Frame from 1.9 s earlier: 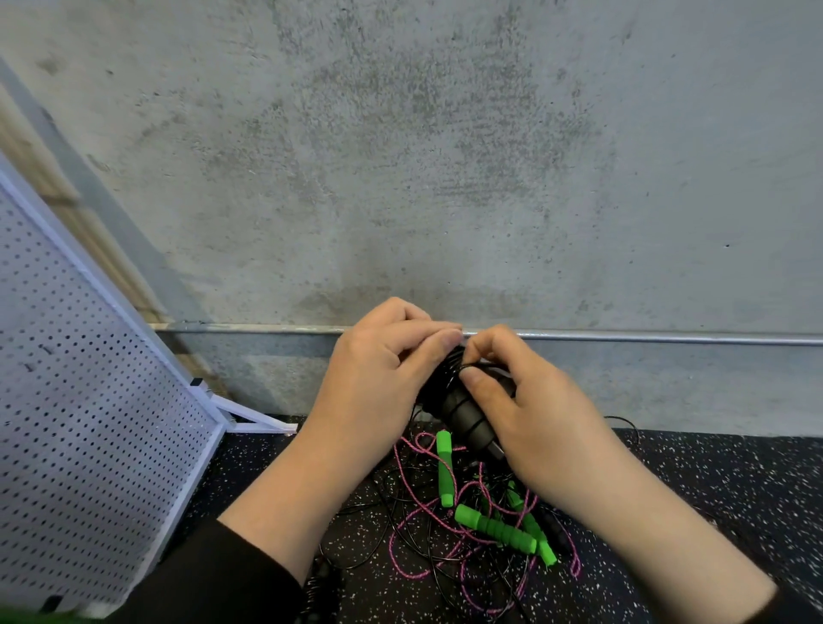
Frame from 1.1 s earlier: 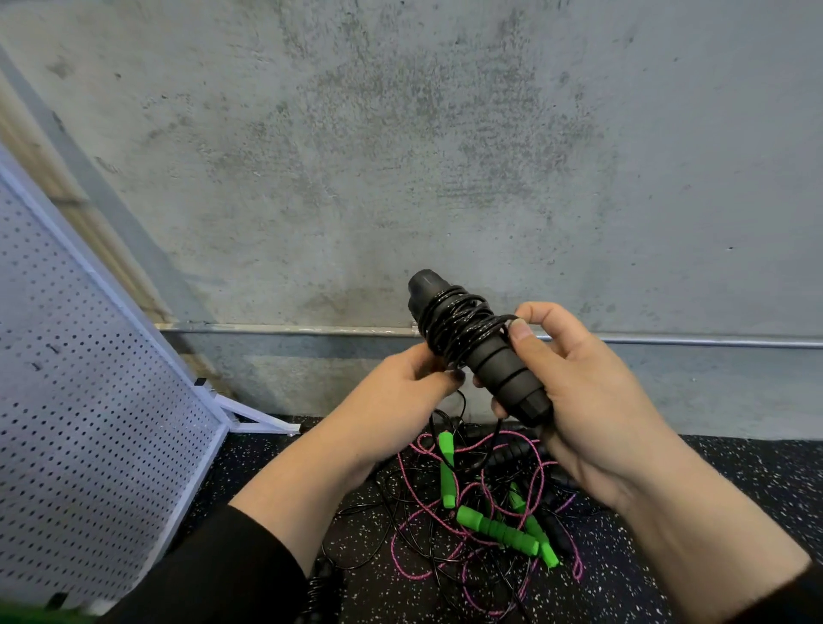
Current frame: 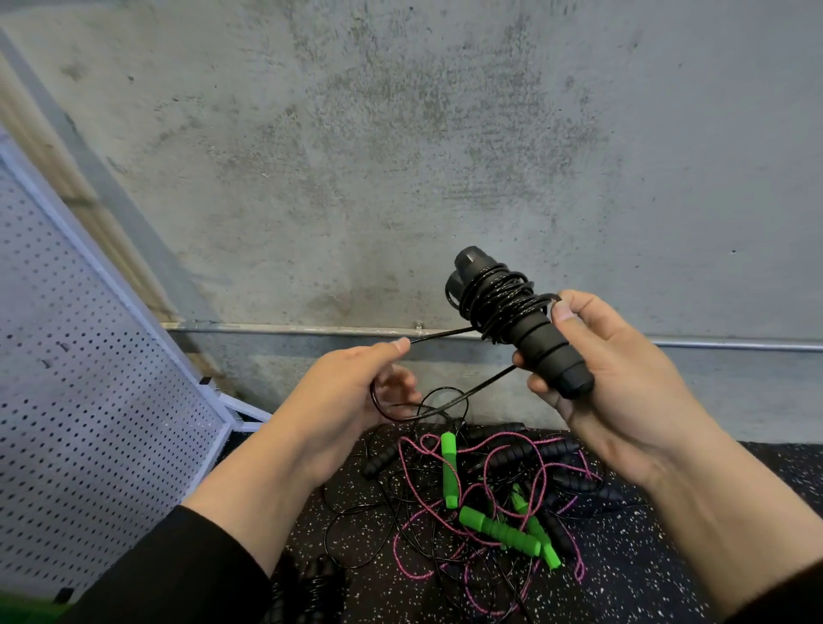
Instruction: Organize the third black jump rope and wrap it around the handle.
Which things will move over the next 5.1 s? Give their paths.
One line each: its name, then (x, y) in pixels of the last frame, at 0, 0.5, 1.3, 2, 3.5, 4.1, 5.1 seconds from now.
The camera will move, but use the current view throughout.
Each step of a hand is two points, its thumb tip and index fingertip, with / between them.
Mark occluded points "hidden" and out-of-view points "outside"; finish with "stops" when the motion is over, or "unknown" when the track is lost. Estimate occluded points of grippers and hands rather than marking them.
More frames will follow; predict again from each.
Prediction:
black jump rope: (514, 319) (482, 336) (464, 354) (476, 328) (460, 379) (472, 378) (473, 379)
left hand: (410, 345)/(390, 373) (423, 334)/(413, 302) (441, 320)/(436, 296) (396, 295)/(398, 265) (443, 360)/(453, 336) (445, 356)/(462, 338) (444, 360)/(464, 347)
right hand: (550, 305)/(551, 312) (514, 317)/(514, 324) (484, 333)/(484, 341) (509, 315)/(511, 318) (460, 373)/(448, 362) (471, 370)/(483, 357) (466, 383)/(462, 368)

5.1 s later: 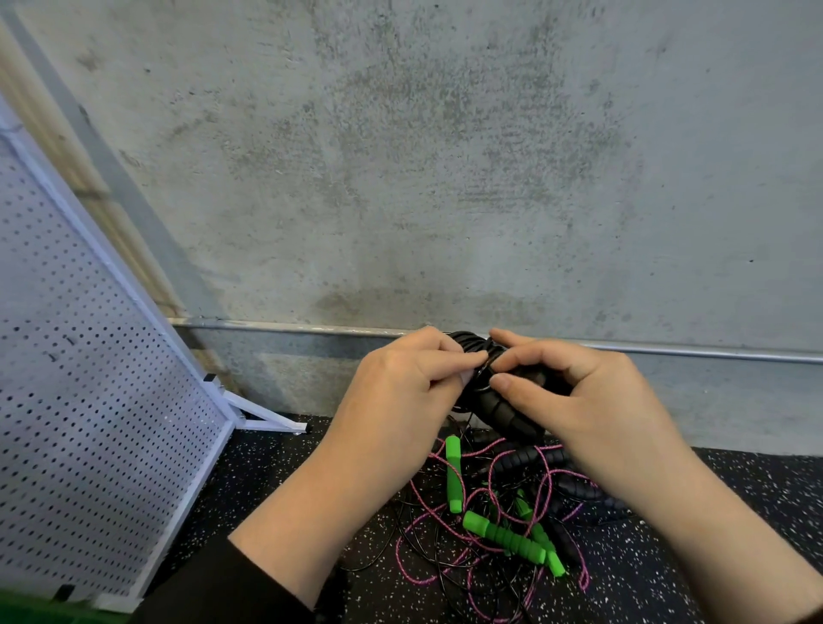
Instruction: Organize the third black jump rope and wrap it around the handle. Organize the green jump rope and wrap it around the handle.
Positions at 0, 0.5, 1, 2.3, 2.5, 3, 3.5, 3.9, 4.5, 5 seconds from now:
black jump rope: (495, 386) (508, 391) (496, 396) (455, 371) (451, 376) (361, 446) (348, 567) (366, 598) (360, 621) (360, 621)
green-handled jump rope with pink cord: (454, 482) (454, 482) (454, 482) (454, 482) (454, 482) (454, 482) (454, 482) (454, 482) (454, 482) (459, 465)
left hand: (465, 365)/(485, 353) (482, 383)/(504, 379) (500, 406)/(526, 354) (450, 359)/(460, 347) (448, 341)/(464, 349) (361, 390)/(369, 406) (349, 515)/(349, 534) (352, 567)/(361, 572) (366, 532)/(363, 546) (419, 494)/(421, 496)
right hand: (488, 390)/(485, 374) (489, 401)/(500, 394) (497, 404)/(501, 397) (470, 364)/(472, 318) (458, 374)/(468, 332) (377, 440)/(379, 431) (361, 559)/(362, 545) (376, 605)/(388, 584) (396, 556)/(399, 555) (446, 506)/(447, 489)

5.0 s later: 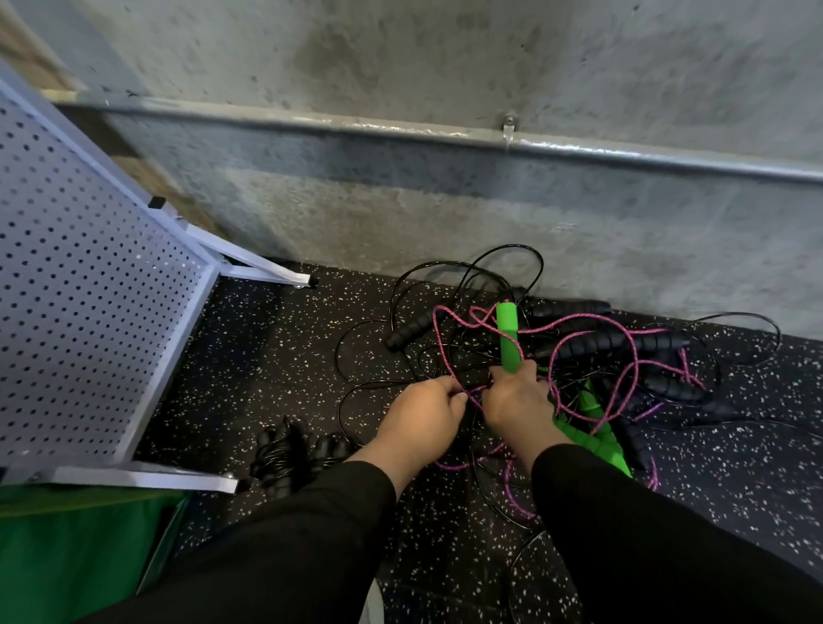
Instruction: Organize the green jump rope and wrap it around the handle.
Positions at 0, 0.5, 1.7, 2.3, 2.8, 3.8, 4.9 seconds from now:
green-handled jump rope with pink cord: (511, 345) (513, 350) hidden outside hidden hidden outside
left hand: (461, 389)/(462, 387) (464, 346)/(468, 327) outside unknown
right hand: (490, 395)/(492, 373) (506, 360)/(537, 356) unknown

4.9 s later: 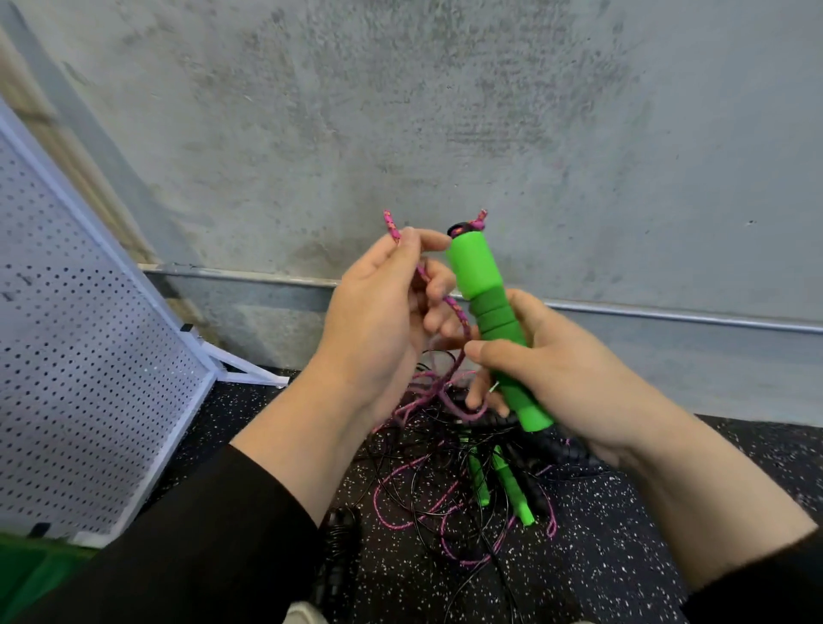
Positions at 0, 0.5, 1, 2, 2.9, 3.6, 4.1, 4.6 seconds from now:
green-handled jump rope with pink cord: (498, 325) (550, 267) (561, 285) (507, 305) (509, 300) (499, 312) stops
left hand: (418, 237)/(449, 250) (514, 367)/(512, 378) (417, 285)/(428, 311) (423, 268)/(437, 275) (436, 264)/(450, 276) (376, 219)/(399, 228) (438, 277)/(458, 293) (465, 296)/(466, 321)
right hand: (463, 348)/(463, 320) (504, 282)/(526, 266) (514, 298)/(534, 282) (460, 320)/(481, 301) (462, 323)/(485, 300) (461, 337)/(480, 307) (460, 338)/(471, 309) (466, 339)/(472, 311)

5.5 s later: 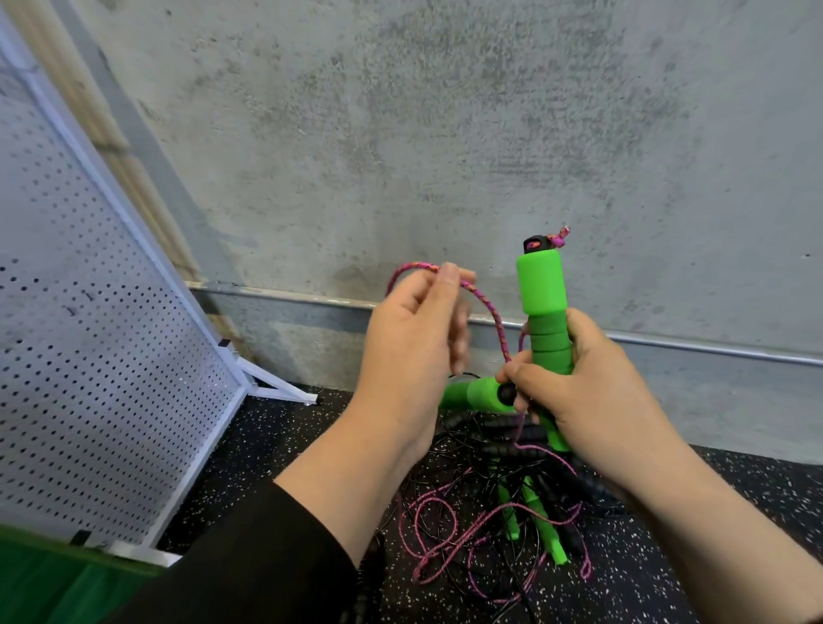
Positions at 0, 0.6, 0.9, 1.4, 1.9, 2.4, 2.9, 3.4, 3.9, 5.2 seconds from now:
green-handled jump rope with pink cord: (550, 345) (616, 323) (542, 384) (525, 393) (529, 393) (568, 356) (553, 338) (504, 362) (520, 354) (501, 351)
left hand: (449, 271)/(473, 287) (520, 354)/(509, 358) (511, 323)/(516, 343) (504, 304)/(511, 316) (466, 272)/(489, 332) (469, 295)/(482, 333) (511, 360)/(513, 388) (500, 319)/(480, 367) (493, 308)/(476, 340) (465, 313)/(444, 344)
right hand: (508, 363)/(526, 347) (564, 328)/(574, 310) (536, 369)/(532, 376) (509, 404)/(500, 384) (534, 349)/(476, 399) (588, 310)/(513, 346) (552, 332)/(544, 327) (497, 406)/(493, 338) (551, 331)/(483, 386) (512, 365)/(524, 335)

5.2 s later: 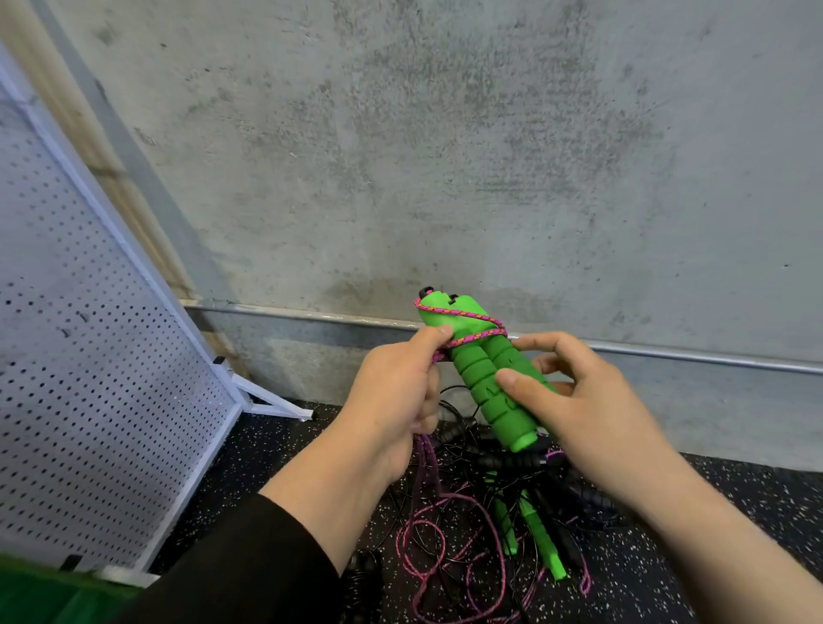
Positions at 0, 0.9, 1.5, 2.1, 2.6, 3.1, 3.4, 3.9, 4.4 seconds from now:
green-handled jump rope with pink cord: (486, 367) (529, 354) (486, 381) (519, 325) (501, 353) (489, 350) (494, 333) (508, 340) (478, 349)
left hand: (451, 330)/(430, 361) (480, 333)/(468, 381) (476, 341)/(450, 378) (471, 309)/(477, 360) (476, 315)/(469, 376) (465, 323)/(437, 362) (464, 310)/(480, 358) (459, 306)/(498, 375) (478, 336)/(466, 382)
right hand: (497, 380)/(508, 350) (527, 383)/(515, 353) (477, 436)/(474, 339) (557, 323)/(498, 342) (494, 399)/(521, 350) (541, 336)/(476, 377) (531, 340)/(502, 341) (513, 373)/(541, 314) (489, 400)/(487, 327)

